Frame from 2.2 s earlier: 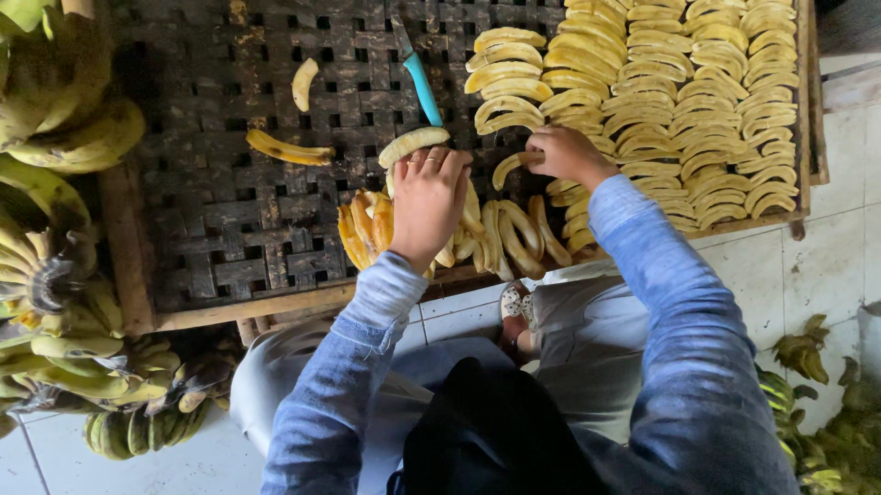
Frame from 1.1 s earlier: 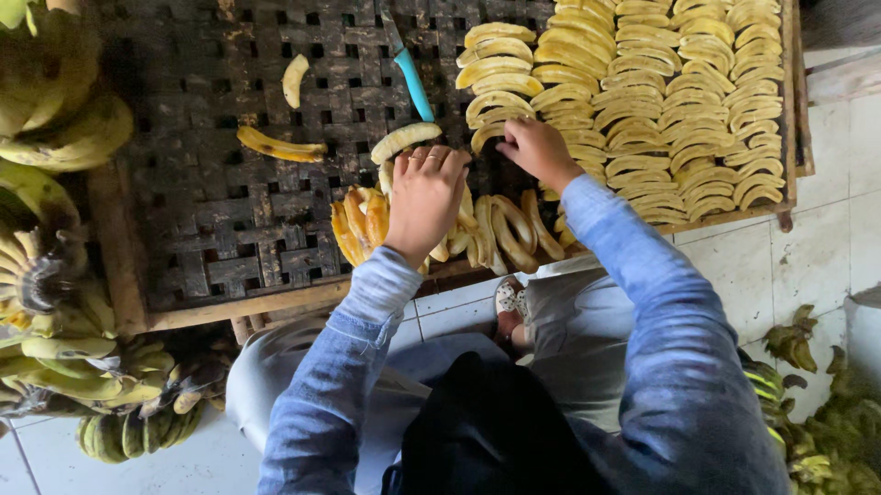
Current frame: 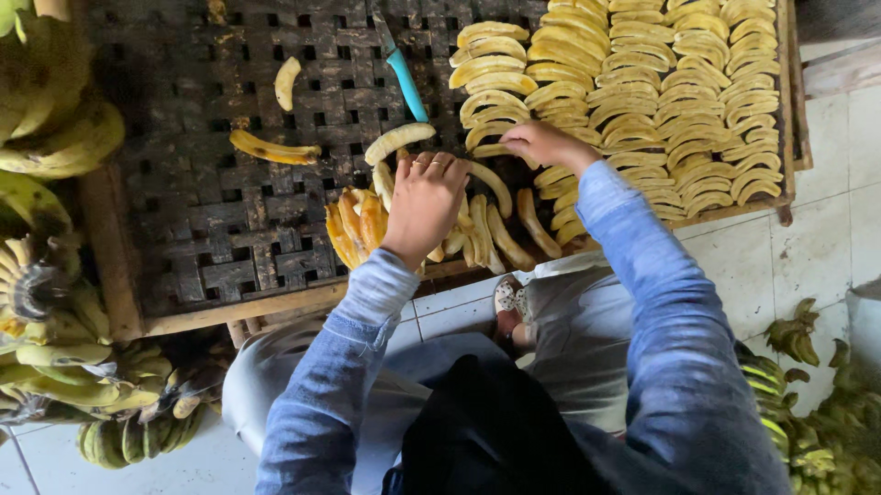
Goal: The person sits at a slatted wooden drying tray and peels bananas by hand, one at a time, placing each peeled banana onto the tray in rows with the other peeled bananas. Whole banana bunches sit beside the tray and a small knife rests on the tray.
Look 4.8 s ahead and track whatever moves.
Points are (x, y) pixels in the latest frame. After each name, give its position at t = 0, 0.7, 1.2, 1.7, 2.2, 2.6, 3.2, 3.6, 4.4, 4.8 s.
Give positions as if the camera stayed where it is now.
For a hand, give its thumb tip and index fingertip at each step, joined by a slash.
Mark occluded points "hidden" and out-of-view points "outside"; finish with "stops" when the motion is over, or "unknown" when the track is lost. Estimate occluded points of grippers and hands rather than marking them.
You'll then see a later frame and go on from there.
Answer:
arched pale banana slice: (491, 182) (491, 182) (495, 186) (501, 159) (504, 155) stops
brownish peeled banana: (534, 226) (534, 226) (534, 226) (534, 226) (534, 226) (534, 226) (541, 221) (481, 189) (459, 227) (416, 232)
tan peeled banana: (507, 241) (507, 241) (507, 241) (507, 241) (507, 241) (507, 241) (507, 241) (507, 241) (537, 195) (434, 187)
left hand: (464, 179)/(463, 166) (464, 179)/(467, 165) (463, 182)/(466, 170) (465, 183)/(468, 170) (460, 188)/(467, 170) (459, 190)/(467, 173) (501, 197)/(495, 184) (465, 178)/(472, 178) (472, 167)/(472, 169) (443, 155)/(438, 152)
right hand: (495, 146)/(491, 142) (500, 145)/(514, 135) (495, 178)/(480, 143) (509, 152)/(508, 143) (521, 154)/(530, 146) (521, 172)/(535, 151) (534, 206)/(534, 184) (502, 203)/(501, 186) (519, 191)/(510, 181) (477, 220)/(493, 204)

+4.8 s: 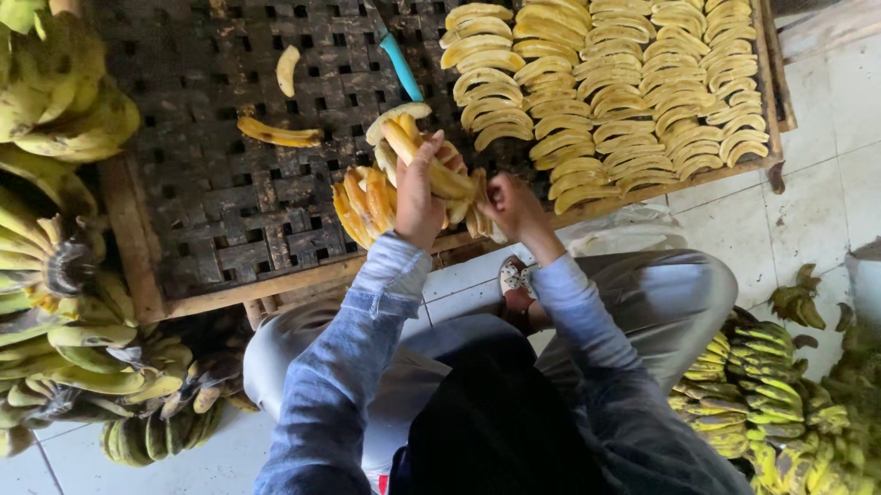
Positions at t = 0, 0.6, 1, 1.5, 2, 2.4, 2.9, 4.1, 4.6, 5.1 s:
brownish peeled banana: (417, 140) (345, 138) (349, 141) (364, 143) (372, 148) stops
tan peeled banana: (429, 164) (369, 151) (384, 153) (393, 158) stops
short pale banana piece: hidden (499, 160) (331, 56) stops
pale banana slice: hidden (490, 205) (493, 205) (500, 202) (533, 189) (524, 206) (515, 207) stops
pale banana slice: hidden hidden hidden hidden (496, 185) (496, 185) (492, 195) (515, 171) (505, 174) (505, 174)
left hand: (437, 137)/(431, 136) (377, 124)/(365, 123) (391, 119)/(381, 119) (403, 129)/(387, 128) (404, 135)/(391, 131) stops
right hand: (474, 204)/(489, 188) (487, 162)/(500, 148) (480, 194)/(487, 186) (486, 199)/(499, 197) (541, 181)/(539, 179) (530, 199)/(529, 192) (506, 192)/(493, 173) (514, 155)/(531, 155) (511, 211)/(507, 204) (528, 214)/(520, 202)

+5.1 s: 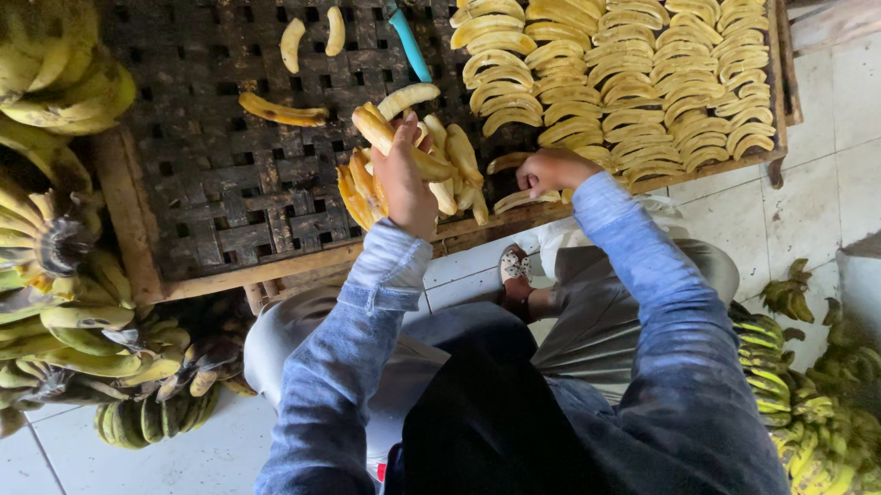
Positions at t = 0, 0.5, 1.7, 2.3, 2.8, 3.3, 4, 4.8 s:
brownish peeled banana: (384, 125) (384, 124) (432, 136) (445, 134) (451, 156) (454, 151) (452, 148) (465, 182)
tan peeled banana: (401, 147) (401, 148) (432, 152) (441, 153) (464, 125) (492, 112) (514, 164) (520, 168)
pale banana slice: (508, 161) (511, 161) (518, 182) hidden hidden (525, 182) stops
left hand: (409, 120)/(398, 118) (409, 120)/(396, 116) (399, 107)/(423, 97) (413, 110)/(450, 95) (441, 111)/(468, 100) (447, 125)/(453, 121) (442, 121)/(449, 113) (460, 123)/(486, 133)
right hand: (530, 202)/(523, 190) (508, 166)/(511, 145) (507, 164)/(510, 156) (465, 136)/(460, 114) (470, 156)/(472, 83) (499, 119)/(491, 107) (505, 163)/(500, 155) (485, 127)/(478, 106)

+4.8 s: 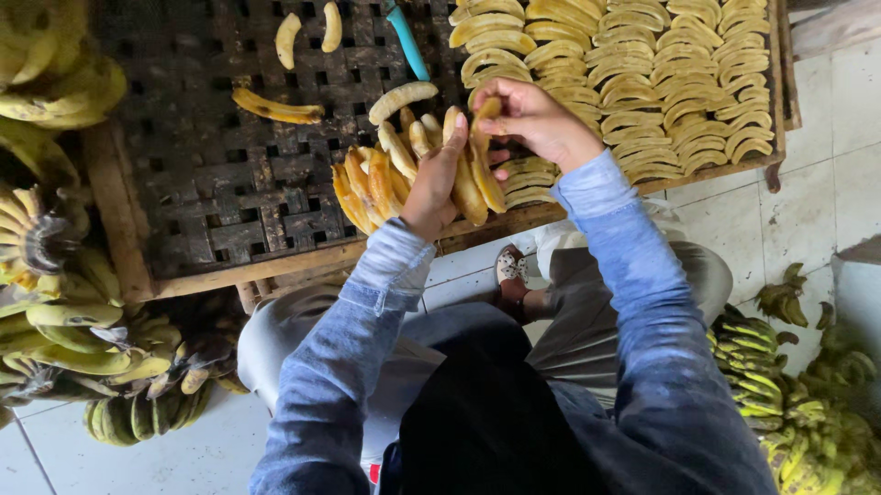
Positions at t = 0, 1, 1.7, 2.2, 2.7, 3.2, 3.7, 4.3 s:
brownish peeled banana: (463, 182) (446, 160) (438, 128) (439, 150) (433, 146) stops
golden banana slice: (483, 154) (510, 155) hidden hidden (509, 156) stops
yellow banana slice: hidden hidden hidden (487, 117) (498, 139) (505, 142) stops
left hand: (458, 122)/(485, 133) (437, 110)/(448, 128) (431, 116)/(443, 112) (420, 116)/(433, 118) (421, 107)/(427, 113) stops
right hand: (484, 127)/(477, 105) (525, 144)/(521, 137) (464, 153)/(458, 118) (492, 125)/(486, 125) (490, 134)/(488, 125) (512, 103)/(513, 95) (498, 84)/(498, 76) (486, 78)/(485, 77)

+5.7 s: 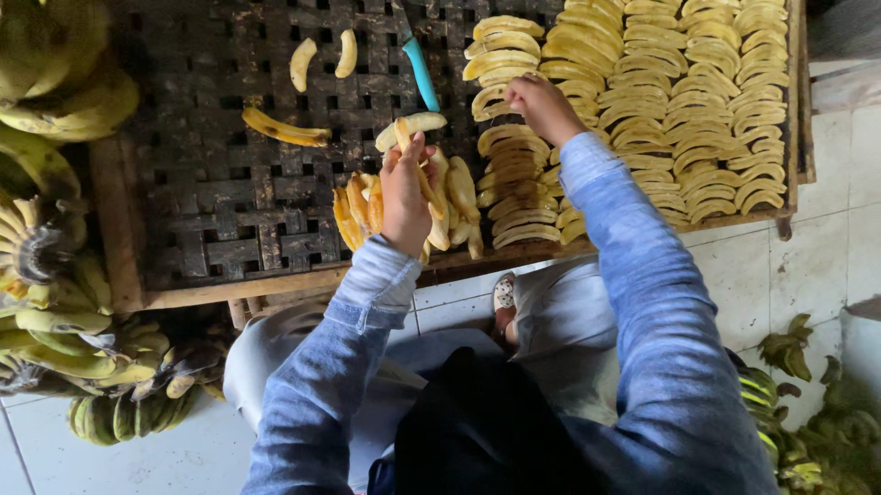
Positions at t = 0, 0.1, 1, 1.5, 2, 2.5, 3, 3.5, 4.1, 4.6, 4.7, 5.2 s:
brownish peeled banana: (420, 172) (422, 169) (417, 173) (414, 170) (415, 174) (418, 172) (422, 167) (417, 153) (462, 22) (505, 18) stops
left hand: (419, 124)/(418, 133) (419, 123)/(418, 133) (411, 123)/(413, 130) (410, 123)/(411, 134) (410, 128)/(412, 138) (407, 132)/(414, 131) (401, 133)/(417, 121) (389, 122)/(387, 99) (368, 126)/(370, 118) (363, 130)/(366, 127) (359, 131)/(360, 130) (382, 130)/(381, 130)
right hand: (498, 105)/(500, 103) (491, 105)/(492, 95) (484, 81)/(481, 81) (502, 65)/(501, 60) (503, 43)/(499, 35) (490, 25)/(490, 17) (492, 9)/(488, 2) (412, 146)/(397, 132) (464, 8)/(460, 3) outside (500, 22)/(499, 11) (455, 190)/(460, 193)

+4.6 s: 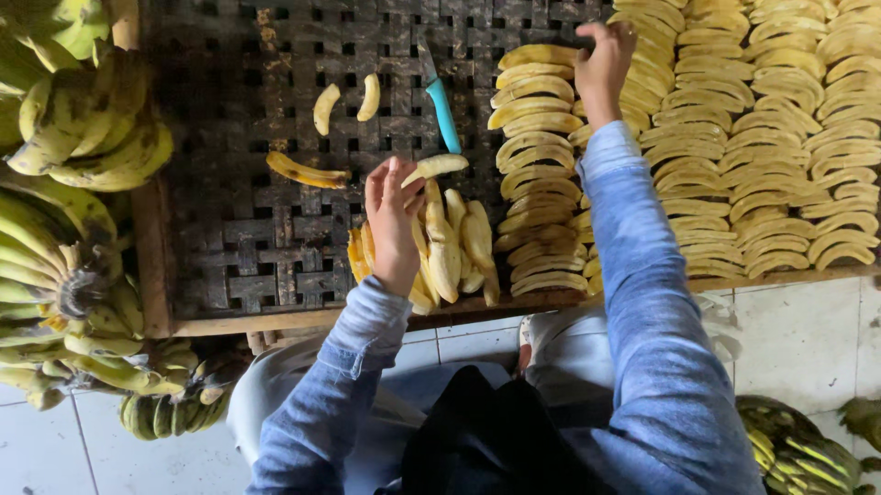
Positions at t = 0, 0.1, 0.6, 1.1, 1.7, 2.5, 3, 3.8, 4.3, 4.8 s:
cream peeled banana half: (476, 237) (476, 237) (487, 224) (489, 184) (442, 124) (548, 35) (549, 37) (534, 40) stops
long peeled banana half: hidden hidden hidden hidden (453, 163) (442, 183) (407, 204) (420, 191) (463, 156) (538, 10)
left hand: (390, 165)/(396, 159) (388, 165)/(391, 162) (411, 163)/(411, 162) (428, 151)/(431, 152) (432, 142)/(441, 144) (433, 153)/(438, 136) (391, 178)/(408, 161) (402, 163)/(413, 145) (449, 165)/(442, 145) (446, 167)/(437, 153)
right hand: (569, 28)/(567, 11) (541, 52)/(540, 41) (488, 220)/(493, 222) (496, 183)/(494, 186) (461, 147)/(457, 133) (530, 21)/(524, 12) (542, 48)/(549, 16) (540, 11)/outside (461, 174)/(452, 163) outside

